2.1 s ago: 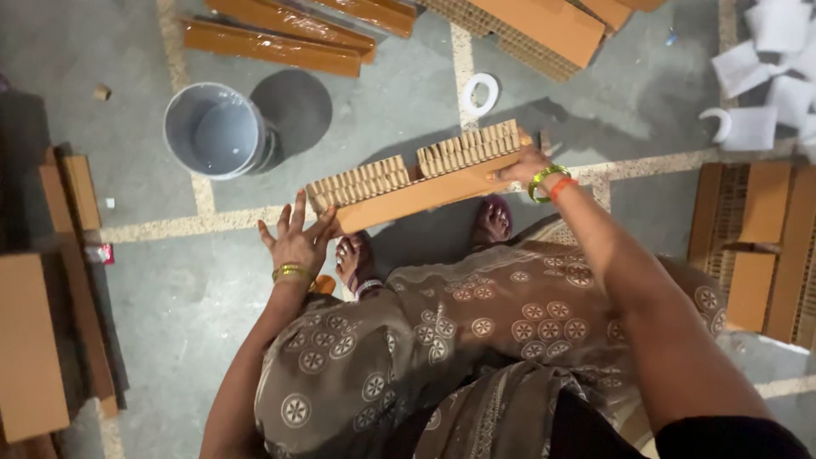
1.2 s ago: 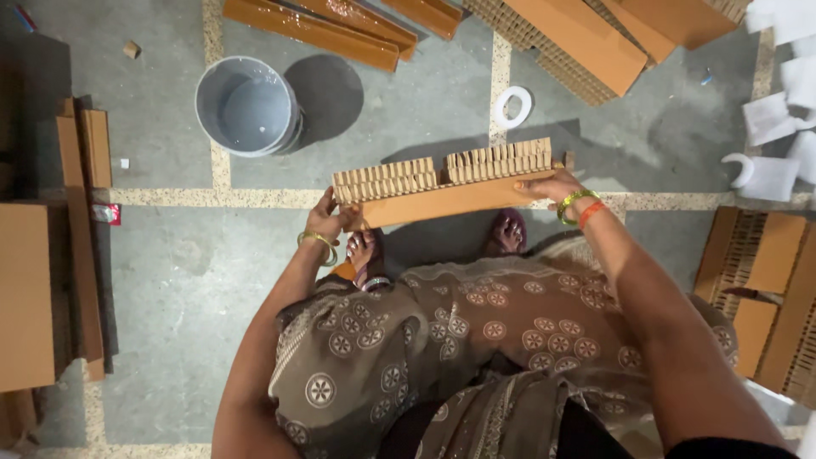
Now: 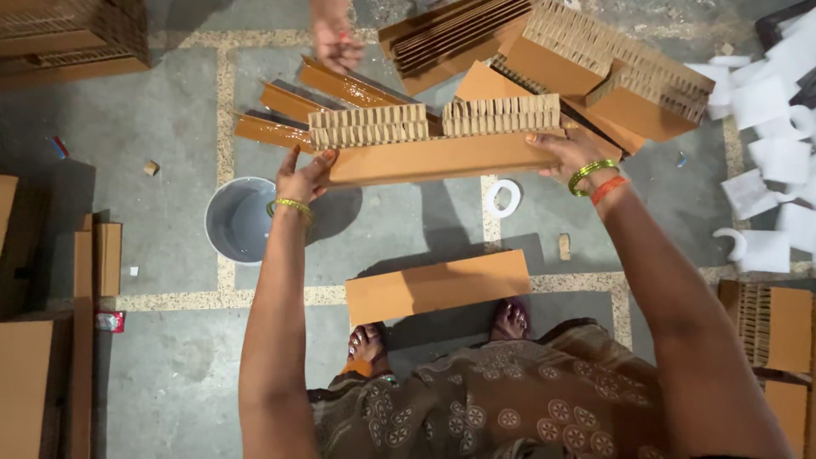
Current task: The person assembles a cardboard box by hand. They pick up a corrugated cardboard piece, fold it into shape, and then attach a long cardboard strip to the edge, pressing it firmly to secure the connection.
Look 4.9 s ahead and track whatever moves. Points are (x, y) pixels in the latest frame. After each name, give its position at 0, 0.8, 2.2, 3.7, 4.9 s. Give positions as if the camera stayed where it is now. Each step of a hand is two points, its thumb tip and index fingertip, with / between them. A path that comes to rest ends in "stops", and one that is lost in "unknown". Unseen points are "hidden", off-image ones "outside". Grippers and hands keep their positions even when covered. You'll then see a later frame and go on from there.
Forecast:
notched honeycomb cardboard assembly: (436, 143) (437, 107) hidden hidden hidden
rectangular honeycomb cardboard block: (437, 286) (437, 286) (437, 286) (425, 264) (430, 273)
long glue-coated cardboard angle strip: (288, 135) (288, 135) (288, 135) (288, 135) (326, 144)
left hand: (327, 156)/(297, 148) (330, 126)/(312, 123) (374, 193)/(352, 160) (361, 287)/(335, 251) (359, 287)/(336, 255)
right hand: (532, 140)/(538, 128) (533, 88)/(553, 66) (506, 213)/(516, 178) (457, 220)/(463, 183) (398, 181)/(373, 144)

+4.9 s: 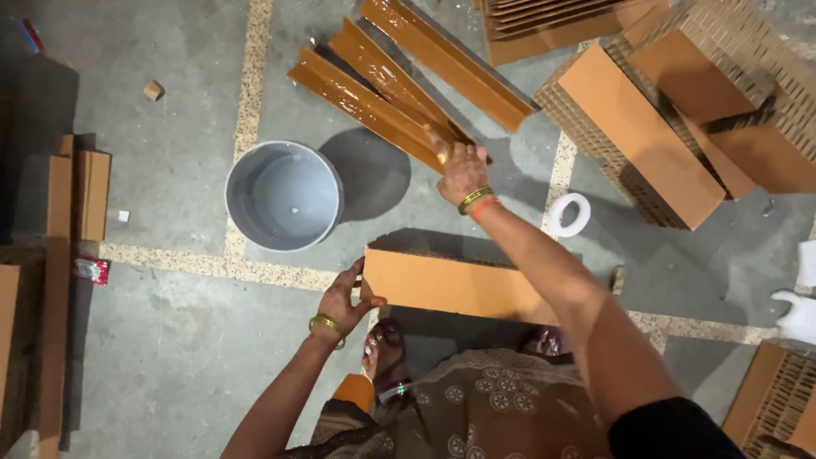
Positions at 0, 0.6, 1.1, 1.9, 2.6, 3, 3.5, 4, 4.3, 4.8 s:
long glue-coated cardboard angle strip: (370, 112) (424, 128) (496, 263) (529, 397) (508, 385) (517, 372) (538, 366) (553, 375) (551, 367) (578, 355)
left hand: (387, 304)/(362, 257) (383, 306)/(366, 253) (491, 295)/(525, 236) (545, 381)/(565, 362) (537, 366)/(543, 360) (530, 372)/(544, 344) (491, 360)/(499, 345) (515, 357)/(517, 352) (514, 346)/(516, 342) (456, 347)/(471, 315)
right hand: (450, 176)/(431, 125) (512, 183)/(510, 122) (582, 319)/(597, 241) (587, 422)/(617, 375) (574, 375)/(568, 371) (574, 371)/(571, 352) (579, 382)/(585, 348) (561, 377)/(561, 366) (568, 366)/(564, 361) (563, 364)/(581, 348)

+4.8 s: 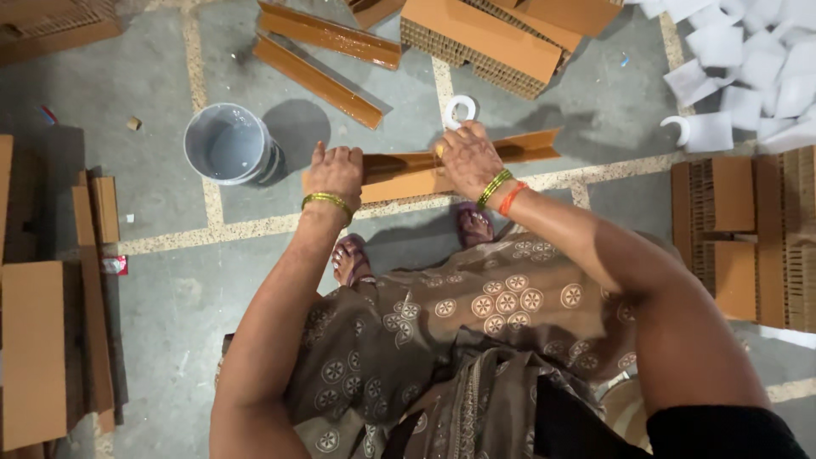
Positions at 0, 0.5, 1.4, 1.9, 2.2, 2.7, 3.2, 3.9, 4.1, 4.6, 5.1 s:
long glue-coated cardboard angle strip: (436, 158) (470, 151) (465, 148) (439, 144) (418, 143) (377, 159) (366, 160) (351, 176) (365, 178) (399, 166) (386, 174)
left hand: (353, 187)/(353, 158) (377, 173)/(376, 147) (380, 185)/(380, 138) (342, 165)/(351, 146) (332, 164)/(338, 142) (359, 165)/(366, 157) (339, 166)/(344, 151) (374, 179)/(379, 169) (381, 181)/(383, 170) (361, 214)/(346, 159) (357, 199)/(351, 176)
right hand: (438, 177)/(441, 156) (421, 179)/(410, 141) (416, 175)/(413, 153) (477, 162)/(476, 129) (477, 149)/(471, 126) (448, 164)/(441, 150) (452, 169)/(443, 134) (434, 180)/(433, 161) (429, 191)/(424, 158) (451, 165)/(446, 148) (452, 170)/(438, 143)

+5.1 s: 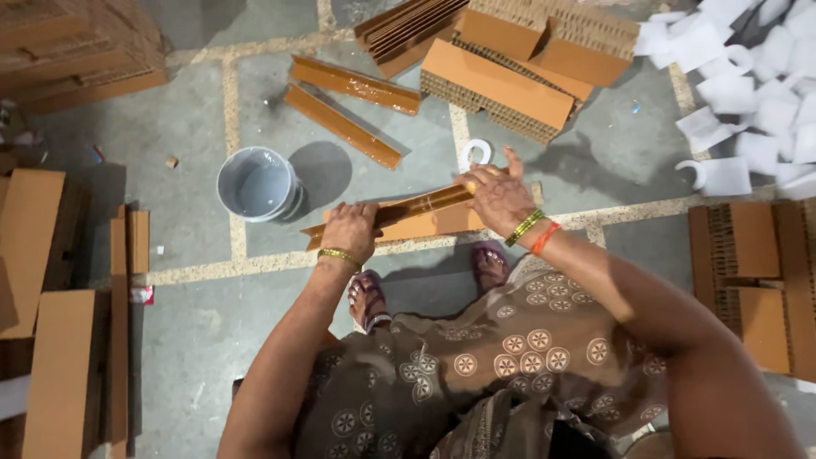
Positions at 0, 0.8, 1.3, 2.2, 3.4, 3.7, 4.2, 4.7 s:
long glue-coated cardboard angle strip: (408, 207) (443, 219) (449, 205) (465, 201) (381, 191) (369, 200) (390, 174) (391, 171)
left hand: (379, 230)/(374, 208) (413, 232)/(412, 210) (381, 225)/(379, 217) (386, 220)/(389, 213) (320, 205)/(318, 180) (303, 203)/(299, 186) (305, 203)/(293, 181) (303, 206)/(290, 182)
right hand: (471, 204)/(458, 178) (449, 222)/(452, 217) (454, 220)/(443, 199) (440, 224)/(434, 203) (470, 193)/(470, 183) (504, 204)/(487, 156) (497, 196)/(491, 137) (501, 176)/(491, 127)

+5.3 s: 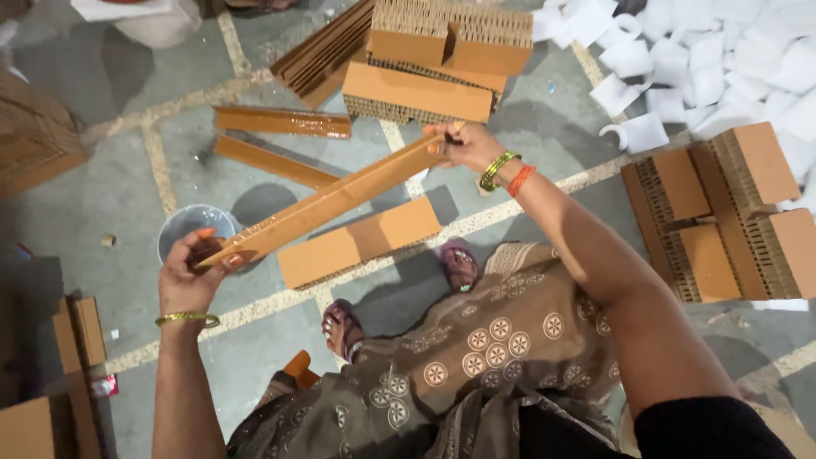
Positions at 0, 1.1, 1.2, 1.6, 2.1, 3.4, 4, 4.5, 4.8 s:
long glue-coated cardboard angle strip: (324, 204) (373, 249) (376, 251) (381, 258) (385, 257) (372, 257) (374, 257) (376, 249) (378, 261)
left hand: (234, 257)/(215, 232) (294, 271)/(275, 270) (305, 279)/(280, 271) (307, 291)/(285, 271) (323, 293)/(298, 269) (319, 293)/(313, 239) (316, 269)/(314, 243) (321, 261)/(317, 236) (367, 261)/(356, 231)
right hand: (432, 149)/(425, 134) (457, 217)/(460, 221) (461, 220)/(462, 224) (459, 230)/(460, 230) (451, 244)/(457, 214) (431, 256)/(402, 208) (430, 246)/(407, 211) (408, 247)/(381, 214) (403, 251)/(379, 224)

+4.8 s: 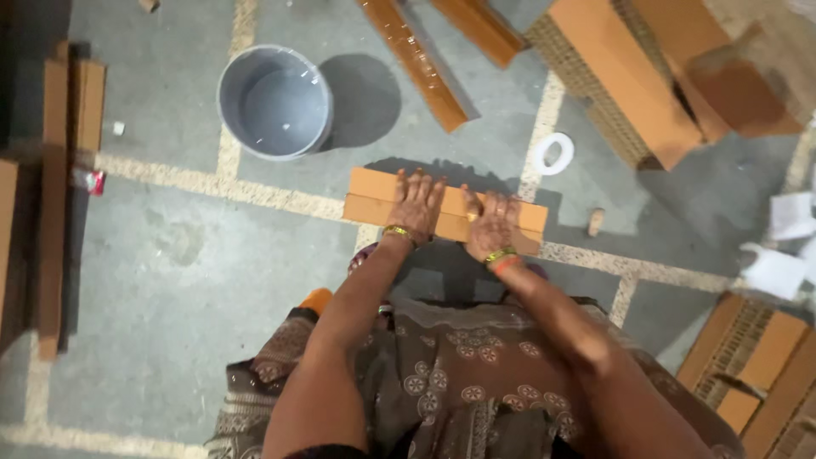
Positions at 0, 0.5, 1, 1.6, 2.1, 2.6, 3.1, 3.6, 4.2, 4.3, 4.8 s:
rectangular honeycomb cardboard block: (446, 210) (450, 211) (465, 212) (471, 212) (469, 220) (474, 213) (465, 222) (462, 228) (459, 223) (460, 214) (443, 213)
long glue-coated cardboard angle strip: (444, 224) (445, 220) (449, 227) (453, 227) (449, 241) (452, 227) (444, 240) (442, 238) (444, 236) (446, 224) (430, 214)
left hand: (432, 217)/(440, 176) (434, 234)/(441, 178) (382, 183)/(356, 160) (378, 188)/(357, 175) (366, 197)/(354, 191) (406, 190)/(395, 166) (446, 217)/(441, 198) (383, 197)/(373, 178) (369, 190)/(361, 178) (360, 183)/(354, 172) (310, 176)/(327, 199)
right hand: (475, 229)/(469, 185) (470, 214)/(462, 180) (520, 216)/(547, 194) (528, 201)/(547, 184) (534, 212)/(545, 199) (496, 199)/(501, 173) (444, 217)/(444, 191) (507, 204)/(517, 179) (512, 197)/(526, 176) (522, 192)/(534, 173) (541, 201)/(527, 213)

